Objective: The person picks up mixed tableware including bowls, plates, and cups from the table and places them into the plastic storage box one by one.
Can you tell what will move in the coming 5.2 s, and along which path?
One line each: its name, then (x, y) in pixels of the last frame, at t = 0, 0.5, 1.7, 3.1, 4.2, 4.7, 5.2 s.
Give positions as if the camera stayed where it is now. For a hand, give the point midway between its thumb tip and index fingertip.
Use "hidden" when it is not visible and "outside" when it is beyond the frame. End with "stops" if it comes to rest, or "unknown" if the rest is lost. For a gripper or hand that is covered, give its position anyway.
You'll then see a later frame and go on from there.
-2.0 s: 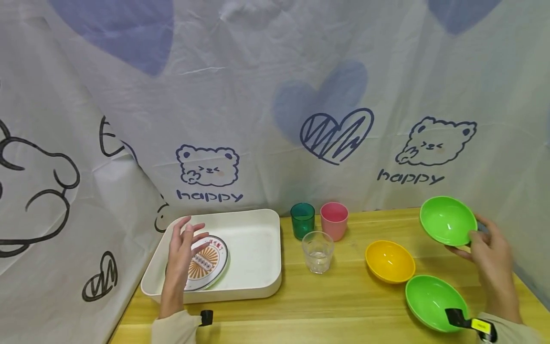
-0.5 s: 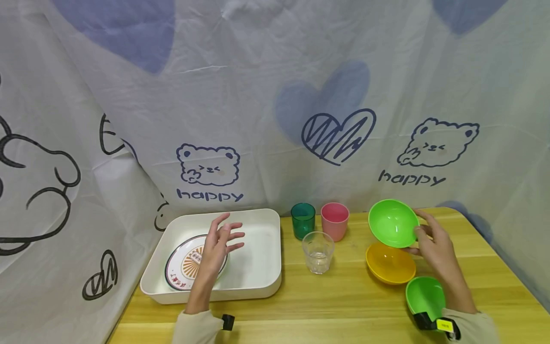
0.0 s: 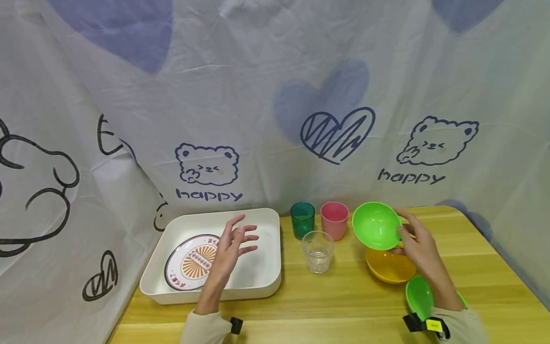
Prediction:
green plastic bowl: (376, 226) (362, 230) (329, 249) (299, 261) (243, 234) (253, 231) (257, 232)
green plastic bowl: (421, 298) (421, 298) (421, 298) (421, 298) (421, 298) (436, 303) (441, 296)
left hand: (244, 218) (257, 220) (287, 233) (286, 240) (234, 223) (242, 225) (244, 228)
right hand: (389, 214) (374, 217) (341, 231) (348, 237) (424, 277) (431, 282) (446, 276)

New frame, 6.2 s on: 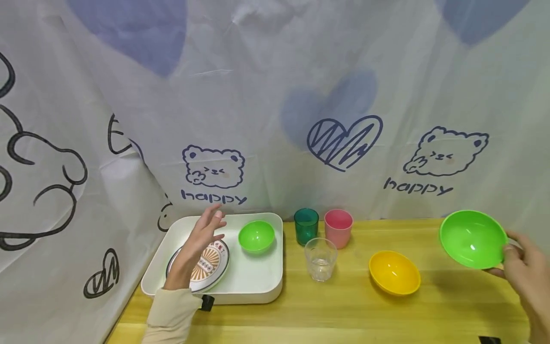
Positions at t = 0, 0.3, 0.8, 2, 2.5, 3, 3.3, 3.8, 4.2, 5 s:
green plastic bowl: (473, 239) (473, 230) (481, 228) (443, 227) (414, 227) (390, 232) (375, 235) (355, 244) (343, 253) (324, 272)
left hand: (222, 206) (208, 208) (199, 212) (217, 212) (233, 214) (247, 217) (255, 219) (273, 226) (287, 232) (306, 247)
right hand: (494, 232) (495, 225) (500, 228) (457, 223) (427, 219) (404, 220) (389, 221) (367, 227) (354, 233) (331, 244)

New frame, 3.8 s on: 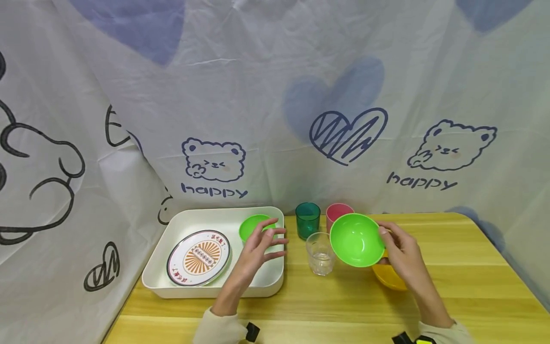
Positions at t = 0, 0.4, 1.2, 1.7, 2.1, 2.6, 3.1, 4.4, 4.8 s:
green plastic bowl: (358, 240) (345, 249) (326, 268) (324, 273) (316, 267) (284, 231) (265, 214) (260, 227) (260, 227)
yellow plastic bowl: (389, 274) (389, 274) (389, 274) (389, 274) (389, 274) (389, 274) (389, 274) (396, 272) (401, 266)
left hand: (274, 221) (289, 228) (307, 242) (308, 244) (299, 239) (268, 216) (252, 205) (245, 219) (243, 207)
right hand: (369, 223) (356, 229) (332, 240) (329, 244) (339, 240) (358, 238) (380, 241) (395, 250) (403, 246)

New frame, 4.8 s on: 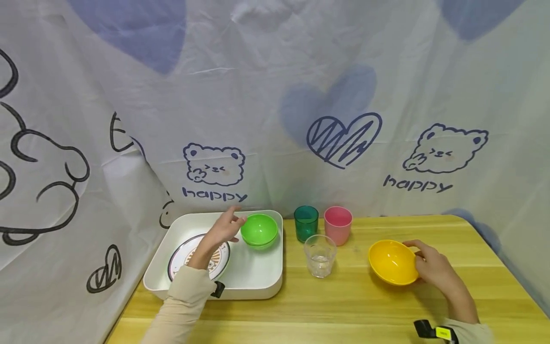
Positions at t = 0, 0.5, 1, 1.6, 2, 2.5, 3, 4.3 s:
yellow plastic bowl: (394, 263) (407, 247) (427, 229) (443, 222) (439, 223) (423, 221) (403, 222) (352, 235)
left hand: (243, 210) (239, 207) (232, 206) (220, 204) (222, 205) (232, 206) (244, 208) (279, 219)
right hand: (400, 247) (417, 235) (441, 227) (460, 222) (455, 220) (440, 218) (421, 217) (366, 223)

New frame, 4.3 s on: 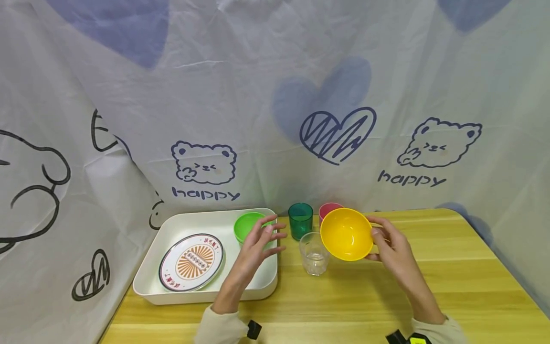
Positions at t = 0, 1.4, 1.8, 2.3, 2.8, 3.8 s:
yellow plastic bowl: (347, 234) (310, 256) (274, 231) (252, 223) stops
clear cup: (315, 254) (315, 254) (315, 254) (315, 254) (315, 252) (341, 231)
left hand: (273, 218) (291, 235) (258, 220) (239, 214) (238, 218) (227, 198)
right hand: (361, 221) (325, 236) (328, 236) (319, 242) (315, 242) (341, 223)

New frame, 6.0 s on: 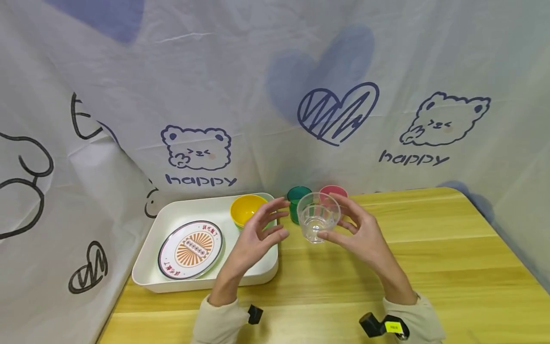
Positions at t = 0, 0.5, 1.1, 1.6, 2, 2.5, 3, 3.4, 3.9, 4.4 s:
clear cup: (318, 217) (304, 228) (289, 230) (268, 233) (252, 240) (253, 248) stops
pink cup: (334, 198) (334, 198) (334, 198) (334, 198) (334, 198) (331, 206) (333, 206) (339, 204) (353, 201) (363, 198)
left hand: (283, 213) (293, 221) (282, 221) (264, 220) (251, 230) (249, 238) (250, 240) (246, 239) (239, 219) (234, 203)
right hand: (320, 212) (309, 221) (294, 221) (298, 211) (329, 191) (332, 196) (332, 197) (339, 194) (355, 190) (366, 189)

